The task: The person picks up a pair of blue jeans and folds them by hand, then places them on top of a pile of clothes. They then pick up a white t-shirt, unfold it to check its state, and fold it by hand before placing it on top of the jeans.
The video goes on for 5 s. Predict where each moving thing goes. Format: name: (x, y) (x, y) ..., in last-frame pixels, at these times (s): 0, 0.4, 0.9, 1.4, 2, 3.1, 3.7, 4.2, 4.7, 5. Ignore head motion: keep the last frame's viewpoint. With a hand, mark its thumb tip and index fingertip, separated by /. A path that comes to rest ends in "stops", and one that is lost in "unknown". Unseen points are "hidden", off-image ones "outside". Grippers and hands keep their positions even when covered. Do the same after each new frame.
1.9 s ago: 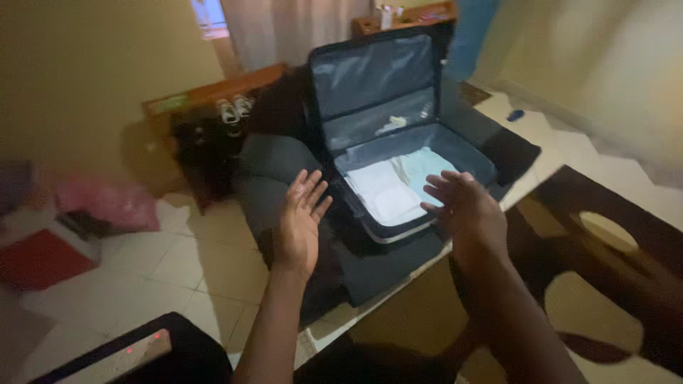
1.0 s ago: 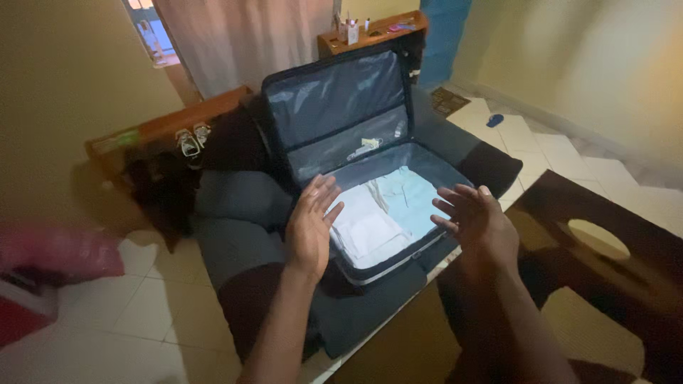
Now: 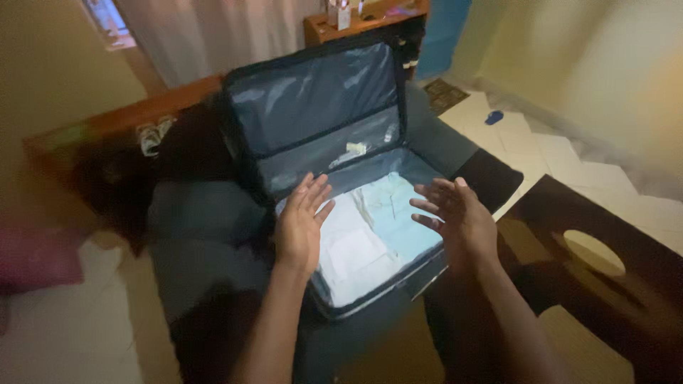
white shirt: (354, 267) (354, 267) (354, 267) (354, 267) (372, 263) (377, 213) (483, 211) (542, 244) (589, 241) (578, 236)
left hand: (301, 188)/(311, 175) (307, 154)/(322, 148) (320, 189)/(333, 186) (343, 215)/(355, 217) (358, 239)/(362, 235) (390, 232)/(390, 232) (504, 231)/(520, 238) (531, 213)/(554, 221) (520, 171)/(549, 176) (535, 186)/(537, 172)
right hand: (463, 179)/(433, 181) (439, 138)/(418, 145) (415, 178)/(401, 184) (409, 235)/(404, 242) (391, 245)/(386, 250) (400, 224)/(400, 217) (454, 200)/(482, 166) (584, 214)/(579, 211) (623, 235)/(598, 224) (605, 234)/(584, 213)

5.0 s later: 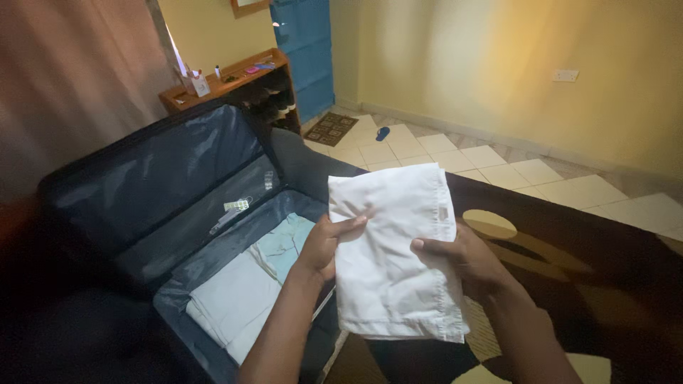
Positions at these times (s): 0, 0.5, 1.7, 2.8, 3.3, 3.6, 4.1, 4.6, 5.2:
white shirt: (395, 254) (374, 253) (361, 236) (364, 253) (363, 254) (375, 252) (387, 245) (418, 249) (416, 243)
left hand: (362, 216)/(367, 202) (335, 198)/(345, 194) (367, 236)/(353, 204) (304, 219)/(319, 222) (297, 224)/(307, 225) (295, 228)/(306, 218) (295, 220)/(305, 212) (306, 226)/(300, 218) (361, 229)/(375, 238)
right hand: (415, 244)/(409, 227) (393, 243)/(393, 221) (371, 248)/(364, 215) (428, 242)/(414, 232) (411, 242)/(405, 235) (429, 231)/(425, 224) (452, 223)/(445, 206) (464, 223)/(454, 217) (438, 221)/(429, 213)

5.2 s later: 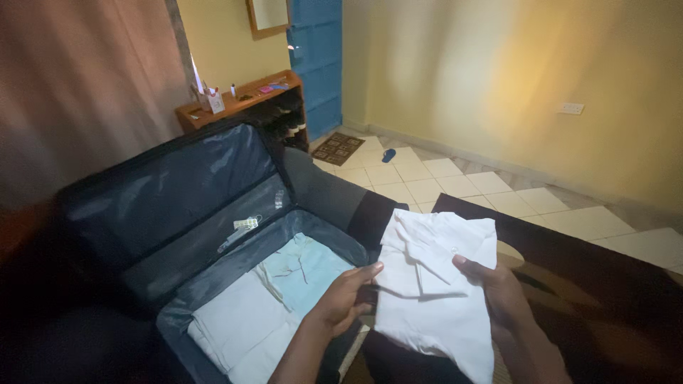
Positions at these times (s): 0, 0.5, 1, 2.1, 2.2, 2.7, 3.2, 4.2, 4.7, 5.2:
white shirt: (435, 283) (417, 287) (368, 273) (378, 270) (380, 267) (394, 270) (390, 272) (390, 277) (389, 280) (380, 278)
left hand: (378, 264)/(390, 272) (385, 263)/(391, 252) (360, 246)/(359, 229) (405, 315)/(399, 297) (409, 320)/(402, 303) (340, 265)/(342, 268) (343, 253)/(358, 264) (347, 265)/(355, 275) (348, 259)/(349, 270) (346, 231)/(376, 247)
right hand: (459, 260)/(448, 249) (455, 255)/(438, 250) (437, 259)/(431, 251) (403, 260)/(389, 266) (412, 265)/(400, 269) (434, 256)/(421, 251) (432, 254)/(417, 247) (433, 262)/(423, 259) (429, 264)/(418, 258) (424, 260)/(406, 256)

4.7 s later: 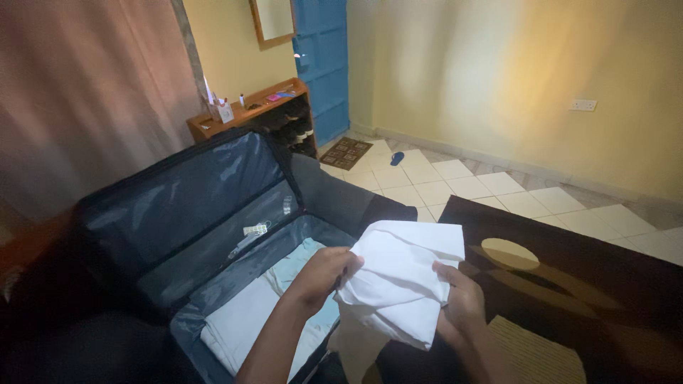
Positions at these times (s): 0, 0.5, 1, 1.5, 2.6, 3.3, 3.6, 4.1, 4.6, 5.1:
white shirt: (398, 281) (389, 278) (384, 266) (377, 264) (389, 277) (391, 265) (369, 265) (376, 260) (384, 273) (420, 269)
left hand: (357, 260)/(359, 271) (354, 232)/(384, 247) (362, 245)/(375, 246) (352, 236)/(364, 236) (349, 272)/(362, 265) (336, 258)/(346, 244) (326, 245)/(343, 228) (382, 237)/(389, 211) (385, 268)/(377, 229) (397, 312)/(395, 281)
right hand: (438, 264)/(427, 259) (432, 261)/(415, 257) (441, 257)/(418, 255) (421, 296)/(419, 259) (432, 256)/(430, 236) (323, 250)/(316, 233) (373, 235)/(361, 222) (399, 248)/(426, 224) (463, 232)/(451, 231) (501, 222)/(488, 220)

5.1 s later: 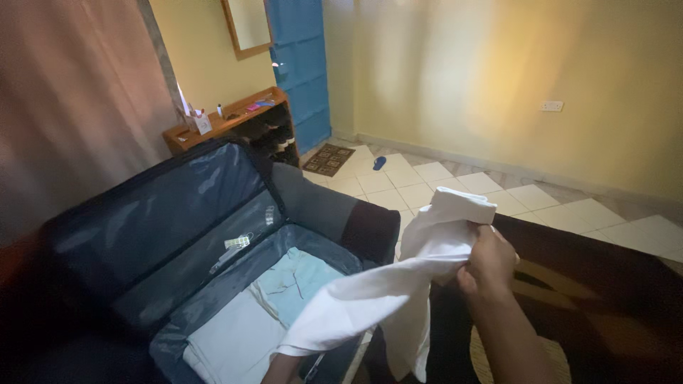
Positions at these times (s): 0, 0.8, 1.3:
white shirt: (406, 275) (409, 288) (382, 286)
left hand: (384, 319)/(381, 289) (407, 254)/(407, 247) (379, 236)/(391, 230)
right hand: (482, 225)/(470, 224) (425, 241)/(417, 232) (383, 270)/(390, 239)

